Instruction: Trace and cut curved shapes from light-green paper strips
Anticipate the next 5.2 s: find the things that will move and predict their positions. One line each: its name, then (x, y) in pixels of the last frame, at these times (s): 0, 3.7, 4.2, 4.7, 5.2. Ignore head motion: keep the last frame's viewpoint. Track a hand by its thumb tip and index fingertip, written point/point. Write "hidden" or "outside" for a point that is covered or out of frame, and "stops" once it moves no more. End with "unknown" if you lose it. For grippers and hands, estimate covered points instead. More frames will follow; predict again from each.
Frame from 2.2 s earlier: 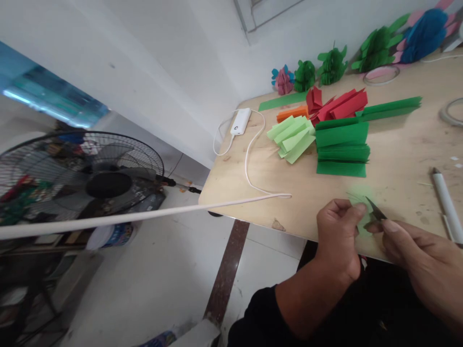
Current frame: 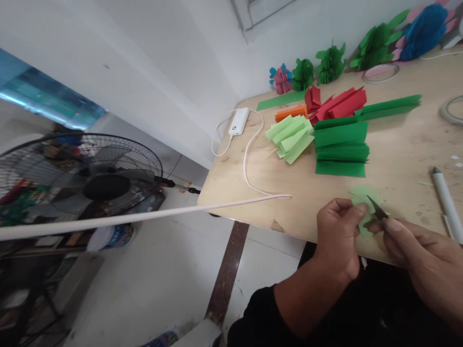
light-green paper strip with traced curves: (365, 212) (371, 221) (374, 224) (374, 227) (375, 227)
blue-handled thread snips: (384, 217) (391, 223) stops
left hand: (373, 201)/(359, 210) (379, 214)/(362, 218) (386, 220)/(368, 221) stops
right hand: (385, 223)/(373, 234) (394, 232)/(382, 238) (396, 229)/(383, 236) (393, 229)/(382, 236) (396, 231)/(387, 239)

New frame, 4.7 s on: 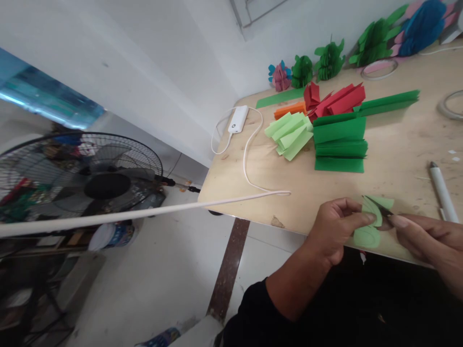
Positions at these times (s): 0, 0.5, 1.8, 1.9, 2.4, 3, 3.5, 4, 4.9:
light-green paper strip with traced curves: (372, 220) (372, 221) (371, 219) (371, 219) (369, 219) (373, 211) (365, 213) (374, 212) (357, 206)
blue-handled thread snips: (390, 215) (390, 216) (388, 215) (388, 215) (388, 215) (406, 216) (415, 216) (409, 202) (392, 209)
left hand: (384, 215)/(367, 217) (382, 217)/(368, 217) (380, 217)/(368, 216) (381, 217)/(368, 216) (382, 215)/(365, 218) (366, 203)/(348, 203) (364, 199)/(350, 200) (369, 204)/(364, 208) (356, 198)/(350, 209)
right hand: (390, 222)/(380, 230) (393, 224)/(385, 233) (390, 223)/(384, 234) (390, 224)/(383, 234) (388, 222)/(377, 229) (391, 227)/(382, 221) (393, 221)/(389, 220) (385, 207)/(385, 216) (371, 218)/(370, 217)

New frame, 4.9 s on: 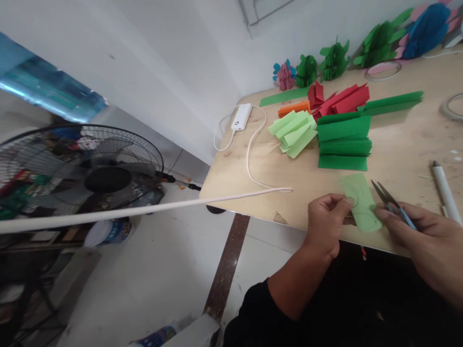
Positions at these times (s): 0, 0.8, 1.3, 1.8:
blue-handled thread snips: (395, 205) (384, 201) (388, 206) (393, 211)
left hand: (361, 193)/(354, 204) (355, 202)/(355, 211) (338, 215)/(343, 207) (341, 218)/(340, 216)
right hand: (374, 213)/(372, 214) (367, 206)/(367, 206) unknown

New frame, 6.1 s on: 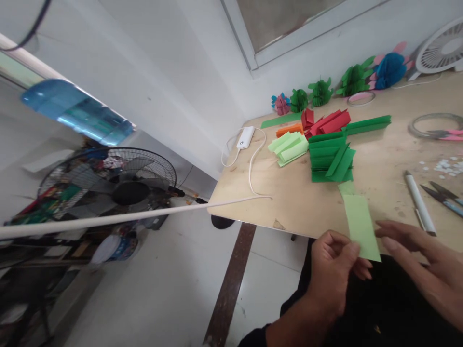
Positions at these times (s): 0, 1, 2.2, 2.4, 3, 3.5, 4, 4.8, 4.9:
light-green paper strip with traced curves: (348, 189) (354, 202) (355, 204) (355, 203) (354, 200) (347, 200) (371, 197) (350, 218) (348, 218)
plain light-green paper strip: (361, 227) (341, 220) (345, 216) (346, 217) (336, 225) (331, 228) (327, 226) (335, 218) (336, 218)
left hand: (361, 241)/(352, 249) (334, 230)/(342, 225) (336, 215)/(343, 210) (332, 218)/(342, 213) (322, 225)/(317, 215) (323, 233)/(312, 229) (322, 229)/(312, 230) (333, 226)/(336, 216) (334, 225)/(336, 213)
right hand: (379, 248)/(373, 231) (359, 224)/(357, 213) (367, 239)/(363, 225) (369, 239)/(364, 225) (365, 242)/(360, 228) (355, 216)/(349, 201) (382, 208)/(377, 206) (358, 232)/(354, 231) (356, 232)/(353, 235)

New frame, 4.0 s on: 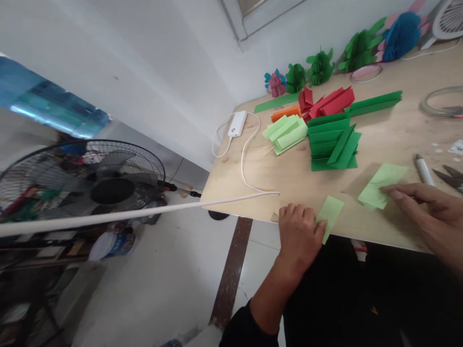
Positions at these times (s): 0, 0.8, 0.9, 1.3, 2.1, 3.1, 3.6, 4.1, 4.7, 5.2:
light-green paper strip with traced curves: (381, 186) (358, 211) (356, 210) (346, 209) (344, 210) (343, 210) (350, 202) stops
plain light-green paper strip: (329, 217) (339, 208) (340, 208) (335, 207) (334, 214) (333, 215) (341, 207) (341, 209) hidden hidden
left hand: (324, 221)/(313, 222) (336, 218)/(339, 206) (337, 217)/(340, 203) (335, 217)/(336, 208) (333, 221)/(340, 206) (332, 227)/(340, 206) (341, 223)/(345, 199) (335, 218)/(344, 198) stops
right hand: (395, 199)/(386, 195) (367, 226)/(361, 223) (364, 226)/(360, 227) (354, 223)/(350, 222) (353, 227)/(346, 219) (355, 236)/(348, 215) (366, 228)/(355, 208) (365, 227)/(354, 207) (362, 229)/(352, 210) (358, 230)/(348, 212)

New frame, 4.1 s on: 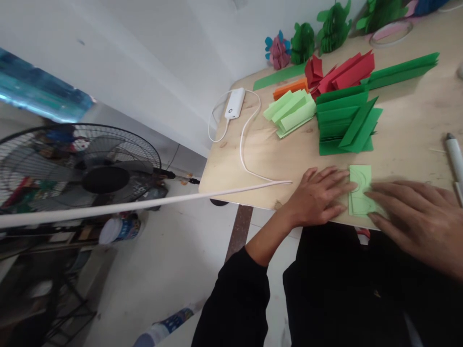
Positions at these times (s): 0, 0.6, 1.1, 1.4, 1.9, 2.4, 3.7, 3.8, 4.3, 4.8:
right hand: (377, 217)/(366, 195) (373, 219)/(364, 198) (369, 220)/(358, 201) (367, 219)/(359, 202) (361, 217)/(354, 202) (364, 216)/(358, 201) (368, 217)/(360, 205) (369, 217)/(360, 204) (368, 217)/(359, 205) (368, 217)/(358, 207)

